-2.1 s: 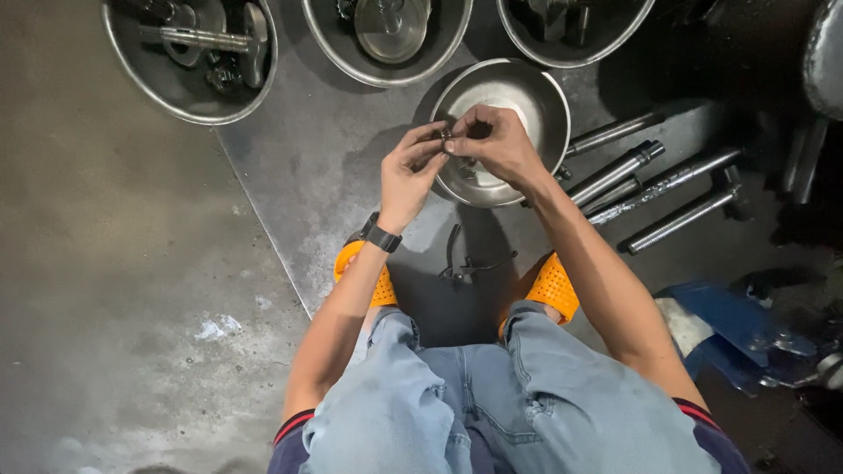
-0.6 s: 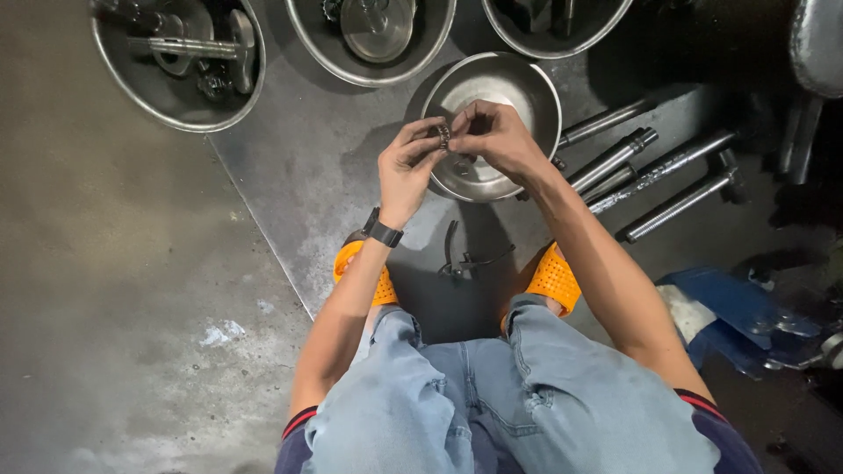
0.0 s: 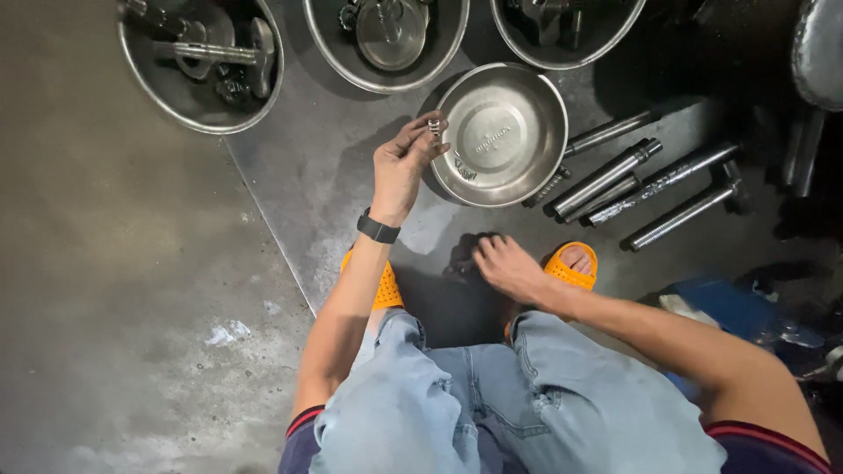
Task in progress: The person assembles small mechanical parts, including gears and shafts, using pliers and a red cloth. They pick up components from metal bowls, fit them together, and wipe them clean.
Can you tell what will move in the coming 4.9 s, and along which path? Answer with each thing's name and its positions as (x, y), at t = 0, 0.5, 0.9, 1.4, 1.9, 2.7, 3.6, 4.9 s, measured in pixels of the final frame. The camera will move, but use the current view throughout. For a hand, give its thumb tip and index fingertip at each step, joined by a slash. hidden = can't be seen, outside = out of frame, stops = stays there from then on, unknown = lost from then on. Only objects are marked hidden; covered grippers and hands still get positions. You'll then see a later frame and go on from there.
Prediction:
metal pliers: (468, 263) (493, 140) (483, 141) (478, 142) (473, 146) (440, 252) stops
left hand: (435, 131)/(440, 123) (446, 129)/(453, 132) (447, 130)/(453, 132) (440, 129)/(449, 138) (433, 126)/(438, 145) (428, 132)/(431, 146) (448, 149)/(448, 135) (436, 151)/(434, 138)
right hand: (489, 271)/(477, 254) (501, 160)/(499, 140) (490, 154)/(496, 150) (489, 151)/(496, 150) (482, 156)/(487, 147) (456, 252)/(455, 237) (459, 143)/(458, 133) (468, 147)/(466, 139)

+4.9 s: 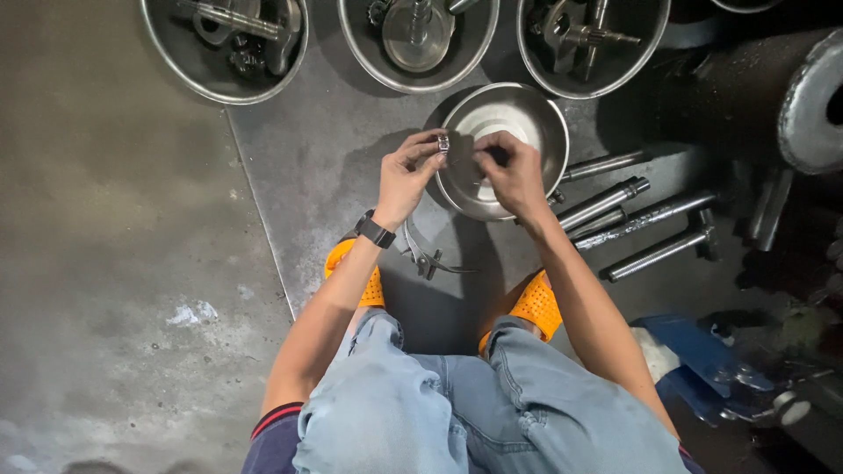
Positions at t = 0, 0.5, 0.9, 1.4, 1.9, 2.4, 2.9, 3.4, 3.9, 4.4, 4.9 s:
left hand: (445, 155)/(444, 142) (454, 164)/(457, 153) (444, 155)/(444, 142) (444, 152)/(445, 139) (452, 158)/(456, 144) (442, 145)/(441, 137) (450, 152)/(447, 142) (455, 157)/(455, 145) (452, 149)/(447, 139) (464, 160)/(462, 148) (441, 142)/(441, 138)
right hand: (475, 157)/(474, 148) (453, 159)/(464, 146) (463, 170)/(466, 153) (476, 153)/(476, 156) (462, 147)/(465, 158) (462, 157)/(461, 148) (468, 141)/(466, 131) (453, 143)/(463, 137) (462, 180)/(474, 169) (453, 156)/(460, 141) (424, 270)/(402, 259)

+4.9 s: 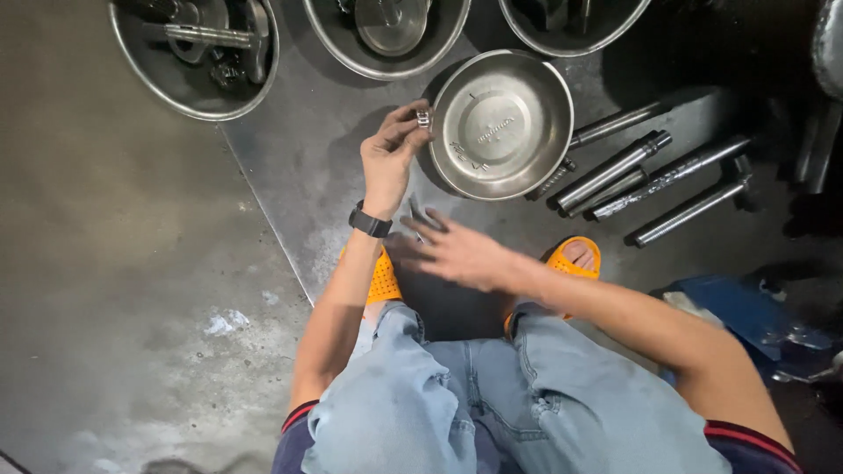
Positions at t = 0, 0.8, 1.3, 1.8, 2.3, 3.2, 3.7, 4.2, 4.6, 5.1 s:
small metal needle bearing cage: (423, 117) (436, 121) (455, 119) (458, 122) (453, 120) (421, 110) (432, 115) (445, 124) (451, 127) (435, 121)
metal pliers: (419, 237) (453, 245) (487, 136) (490, 139) (484, 140) (440, 252) stops
left hand: (430, 129)/(431, 124) (438, 130)/(443, 122) (453, 123)/(459, 125) (453, 123)/(460, 128) (443, 119)/(449, 131) (429, 114)/(429, 125) (428, 119)/(436, 117) (450, 136)/(450, 123) (450, 141)/(453, 129) (437, 132)/(437, 120)
right hand: (434, 261)/(409, 253) (442, 259)/(443, 245) (489, 149)/(501, 149) (491, 150)/(502, 154) (487, 150)/(496, 152) (468, 257)/(460, 246) (481, 172)/(493, 162) (452, 141)/(457, 127) (457, 126)/(470, 120) (467, 115)/(475, 104)

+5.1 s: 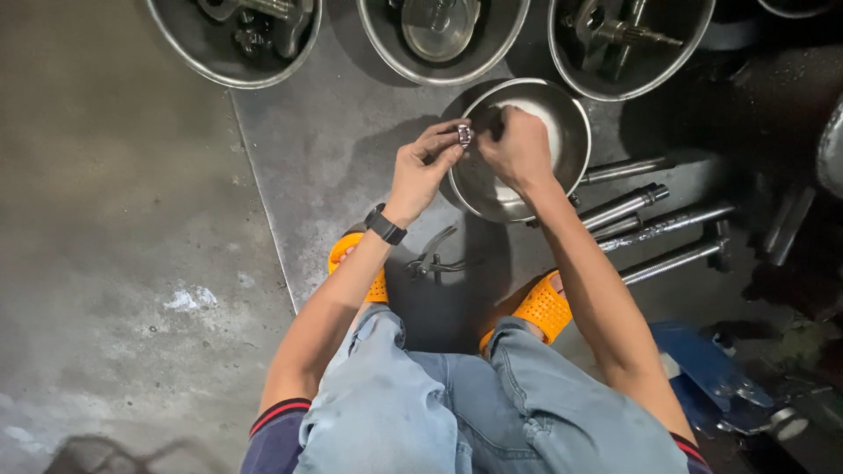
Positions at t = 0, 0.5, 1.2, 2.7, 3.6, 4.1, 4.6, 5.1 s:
small metal needle bearing cage: (465, 134) (472, 137) (459, 131) (469, 136) (456, 133) (463, 143) (477, 151) (471, 138)
left hand: (465, 146)/(466, 134) (469, 149)/(473, 138) (459, 142)/(462, 131) (473, 150)/(471, 138) (464, 149)/(462, 138) (472, 160)/(469, 146) (484, 168)/(483, 156) (466, 146)/(475, 141)
right hand: (489, 133)/(498, 124) (480, 144)/(487, 134) (474, 161)/(483, 150) (476, 145)/(479, 133) (477, 173)/(491, 155) (486, 153)/(494, 141) (474, 162)/(487, 149) (451, 271)/(442, 251)

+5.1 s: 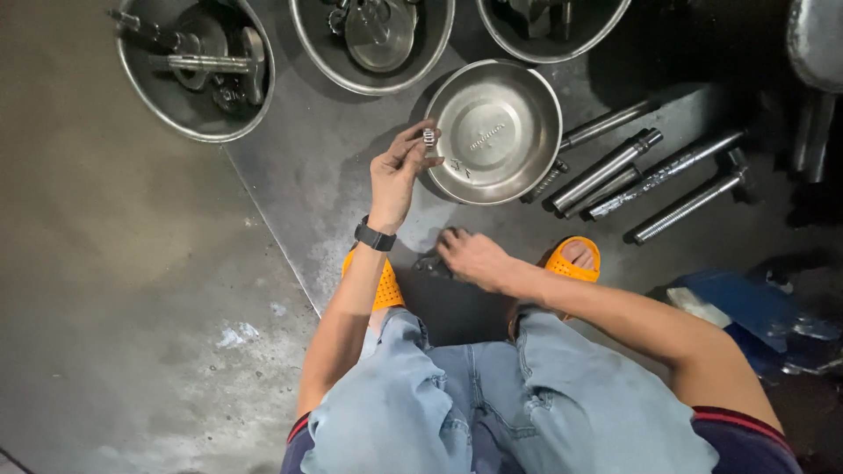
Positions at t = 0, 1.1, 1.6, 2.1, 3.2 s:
small metal needle bearing cage: (429, 136) (441, 135) (434, 135) (431, 136) (427, 44)
metal pliers: (436, 262) (471, 150) (464, 150) (462, 152) (463, 265)
left hand: (425, 144)/(434, 137) (436, 140)/(444, 144) (426, 138)/(434, 146) (425, 134)/(430, 151) (419, 51)/(421, 50)
right hand: (457, 265)/(444, 247) (477, 163)/(492, 168) (473, 163)/(484, 163) (474, 164)/(482, 161) (474, 265)/(470, 249)

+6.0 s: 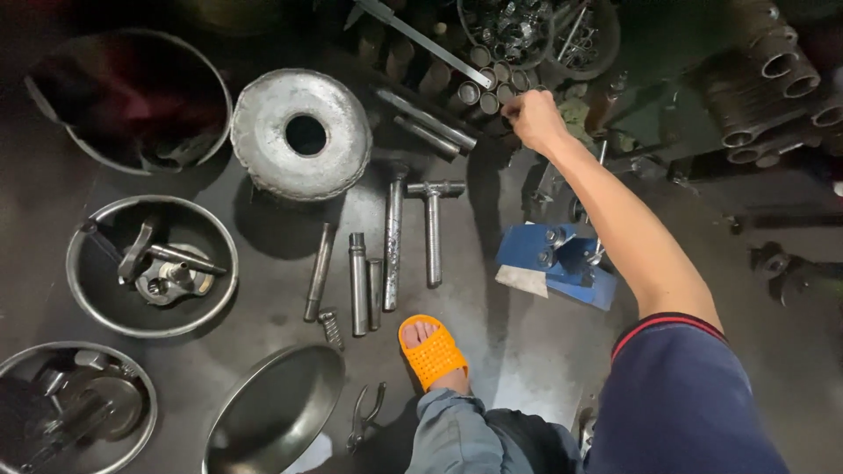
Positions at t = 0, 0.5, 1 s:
shallow shiny steel bowl: hidden (245, 306) outside
right hand: (514, 114)/(509, 116) (438, 70)/(426, 101) outside

